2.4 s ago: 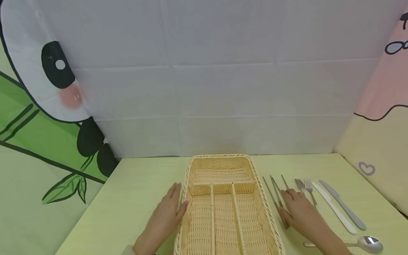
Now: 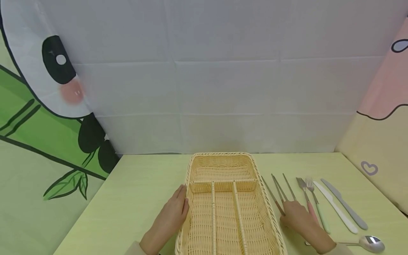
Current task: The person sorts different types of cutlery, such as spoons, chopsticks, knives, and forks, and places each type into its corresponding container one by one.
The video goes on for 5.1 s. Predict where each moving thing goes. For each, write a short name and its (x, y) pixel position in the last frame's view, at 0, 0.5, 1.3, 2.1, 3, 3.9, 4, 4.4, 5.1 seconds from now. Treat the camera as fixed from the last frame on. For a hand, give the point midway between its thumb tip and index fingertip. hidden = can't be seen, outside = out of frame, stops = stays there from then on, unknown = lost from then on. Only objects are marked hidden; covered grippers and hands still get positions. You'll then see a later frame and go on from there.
brown-handled metal chopstick: (275, 200) (277, 199) (278, 186) (265, 184) (246, 184) (233, 189) (232, 187) (231, 187) (228, 186)
left hand: (181, 192) (182, 192) (181, 191) (192, 180) (215, 181) (228, 186) (228, 186) (227, 187) (225, 185)
right hand: (279, 216) (281, 217) (281, 208) (269, 205) (253, 209) (242, 214) (241, 215) (240, 215) (237, 213)

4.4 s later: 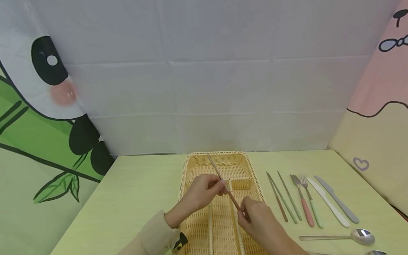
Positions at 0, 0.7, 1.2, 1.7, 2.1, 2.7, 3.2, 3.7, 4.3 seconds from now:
brown-handled metal chopstick: (225, 186) (223, 185) (216, 186) (205, 195) (198, 203) (191, 215) (191, 218) (191, 220) (191, 225)
left hand: (221, 185) (219, 183) (211, 182) (201, 190) (194, 199) (184, 210) (184, 213) stops
right hand: (234, 213) (232, 211) (236, 207) (254, 199) (268, 197) (277, 201) (277, 207) (279, 214) (278, 212)

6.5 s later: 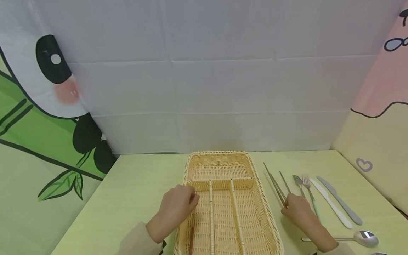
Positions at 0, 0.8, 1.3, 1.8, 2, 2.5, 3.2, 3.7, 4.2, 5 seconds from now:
brown-handled metal chopstick: (277, 190) (263, 184) (255, 183) (243, 185) (240, 187) (232, 189) (230, 189) (227, 188) (218, 189) (202, 197)
left hand: (188, 199) (203, 188) (208, 189) (219, 188) (223, 187) (224, 187) (224, 187) (223, 186) (215, 185) (198, 192)
right hand: (279, 209) (267, 202) (259, 203) (249, 207) (246, 210) (241, 213) (238, 214) (235, 213) (247, 207) (273, 200)

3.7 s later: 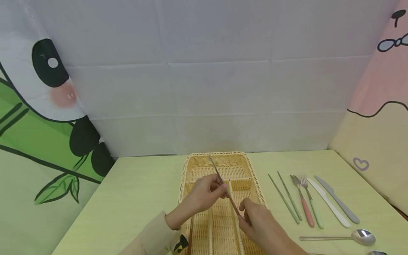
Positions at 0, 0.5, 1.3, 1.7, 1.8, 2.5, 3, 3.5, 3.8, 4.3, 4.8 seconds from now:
brown-handled metal chopstick: (225, 188) (216, 189) (200, 197) (195, 207) (194, 211) (192, 219) (192, 221) (192, 226) stops
left hand: (221, 187) (213, 186) (196, 193) (193, 201) (192, 205) (187, 215) (186, 215) (185, 215) (185, 215) (188, 214) (187, 211)
right hand: (233, 213) (244, 206) (270, 200) (278, 201) (280, 202) (287, 209) (288, 211) (287, 212) stops

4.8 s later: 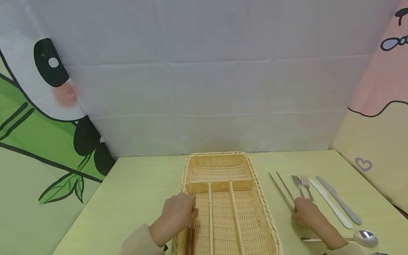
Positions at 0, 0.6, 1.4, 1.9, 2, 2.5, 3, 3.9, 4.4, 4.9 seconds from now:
green-handled metal chopstick: (284, 197) (282, 191) (267, 185) (255, 187) (253, 186) (241, 190) (238, 191) (234, 189) (226, 188) (213, 190)
left hand: (188, 212) (194, 198) (212, 187) (224, 188) (225, 188) (231, 187) (231, 188) (229, 186) (220, 184) (208, 184)
right hand: (290, 215) (286, 210) (272, 205) (261, 207) (259, 208) (251, 213) (248, 215) (243, 213) (251, 207) (266, 202)

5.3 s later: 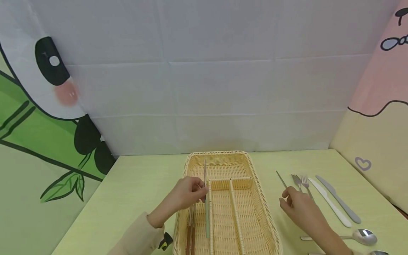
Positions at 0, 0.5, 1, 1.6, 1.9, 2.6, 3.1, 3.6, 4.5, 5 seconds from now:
green-handled metal chopstick: (207, 198) (202, 209) (200, 216) (200, 221) (200, 224) (199, 228) stops
left hand: (202, 190) (198, 203) (195, 211) (196, 217) (195, 216) (192, 217) (195, 217) (196, 217) (197, 202) (203, 196)
right hand: (275, 198) (284, 199) (291, 201) (296, 206) (294, 206) (294, 210) (295, 211) (297, 213) (293, 208) (286, 205)

